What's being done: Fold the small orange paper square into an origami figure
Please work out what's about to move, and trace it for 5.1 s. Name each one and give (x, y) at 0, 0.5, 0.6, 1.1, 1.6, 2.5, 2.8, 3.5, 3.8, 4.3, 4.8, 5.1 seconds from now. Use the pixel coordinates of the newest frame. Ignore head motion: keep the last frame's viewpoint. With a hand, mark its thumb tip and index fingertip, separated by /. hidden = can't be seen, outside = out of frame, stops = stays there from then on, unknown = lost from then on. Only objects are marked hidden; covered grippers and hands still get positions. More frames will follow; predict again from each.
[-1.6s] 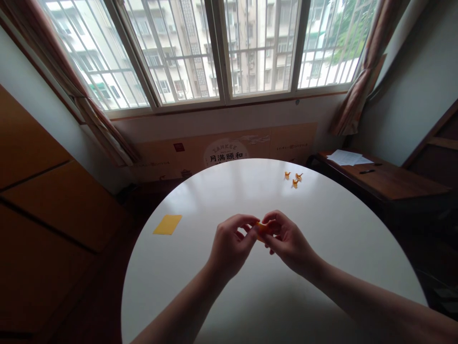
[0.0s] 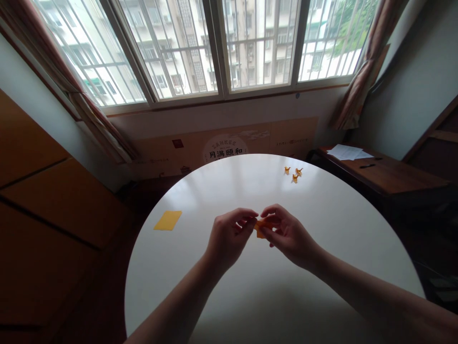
left hand: (253, 221)/(258, 219) (253, 220)/(254, 216) (252, 219)/(253, 215) (247, 214)/(250, 212) (255, 222)/(256, 219) (257, 217)/(257, 220) (251, 215)/(253, 222) (254, 219)/(255, 228) (250, 216)/(253, 227) (262, 223)/(260, 229) stops

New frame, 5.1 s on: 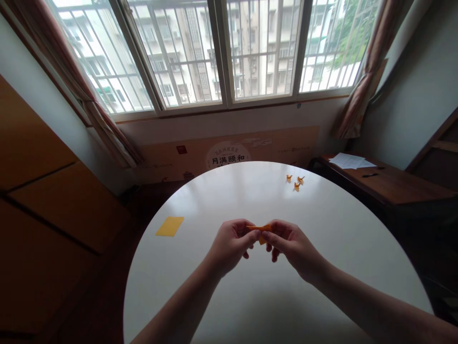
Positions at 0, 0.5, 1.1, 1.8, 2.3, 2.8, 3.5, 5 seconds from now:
partly folded orange paper: (260, 232) (260, 240) (261, 241) (264, 242) (263, 237) (269, 238) (265, 239) (266, 243)
left hand: (262, 233)/(259, 237) (263, 234)/(260, 239) (264, 233)/(262, 239) (263, 231)/(263, 237) (265, 229)/(263, 235) (263, 230)/(263, 233) (257, 231)/(259, 238) (253, 230)/(254, 241)
right hand: (262, 233)/(262, 238) (260, 240)/(264, 245) (260, 235)/(264, 247) (262, 231)/(264, 243) (264, 230)/(265, 228) (269, 233)/(267, 231) (265, 237)/(262, 237) (266, 239)/(267, 231)

